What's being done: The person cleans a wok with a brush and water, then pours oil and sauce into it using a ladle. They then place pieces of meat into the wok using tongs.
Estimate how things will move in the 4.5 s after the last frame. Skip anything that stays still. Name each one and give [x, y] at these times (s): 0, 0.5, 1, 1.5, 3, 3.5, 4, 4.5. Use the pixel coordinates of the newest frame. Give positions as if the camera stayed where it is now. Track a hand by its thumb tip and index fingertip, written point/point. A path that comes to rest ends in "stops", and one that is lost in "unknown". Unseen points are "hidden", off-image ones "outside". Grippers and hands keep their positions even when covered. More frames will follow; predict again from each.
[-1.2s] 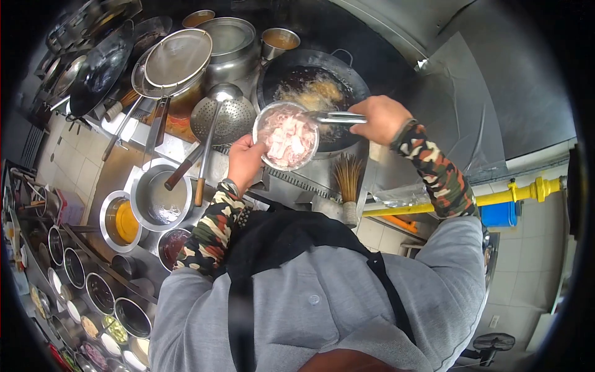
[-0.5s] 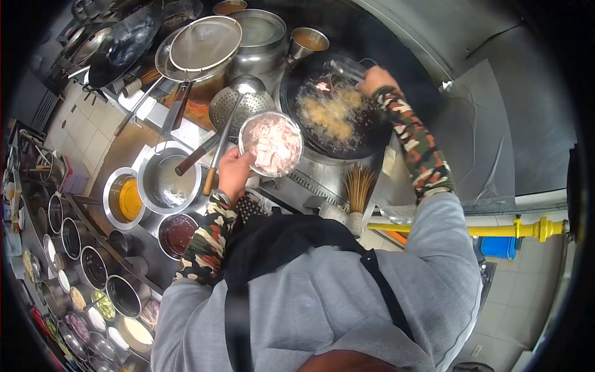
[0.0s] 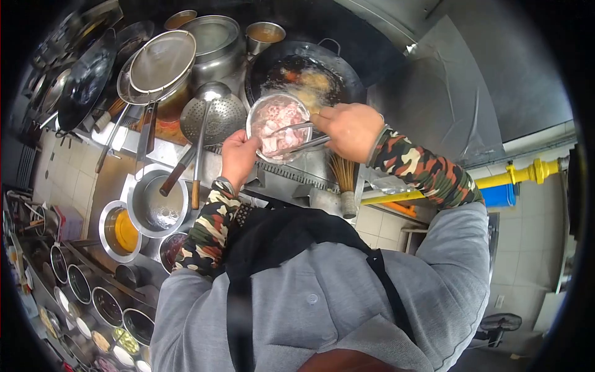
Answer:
small steel bowl of raw meat: [279, 127] [262, 137] [269, 136] [277, 134] [258, 132] [256, 138] [276, 132] [259, 138]
metal tongs: [302, 136] [352, 108] [351, 89] [349, 101] [346, 105] [345, 116] [322, 122] [313, 104]
piece of raw meat: [271, 144] [335, 107] hidden hidden hidden hidden hidden hidden
piece of raw meat: hidden hidden hidden hidden [301, 102] [323, 118] hidden hidden
left hand: [256, 140]/[257, 142] [243, 148]/[247, 146] [249, 146]/[252, 146] [257, 142]/[260, 142] [240, 144]/[244, 144] [238, 150]/[241, 149] [256, 144]/[256, 149] [244, 147]/[245, 153]
right hand: [336, 139]/[327, 122] [371, 115]/[374, 108] [372, 100]/[375, 88] [379, 116]/[376, 100] [373, 120]/[369, 108] [362, 123]/[366, 117] [351, 128]/[349, 117] [347, 110]/[341, 97]

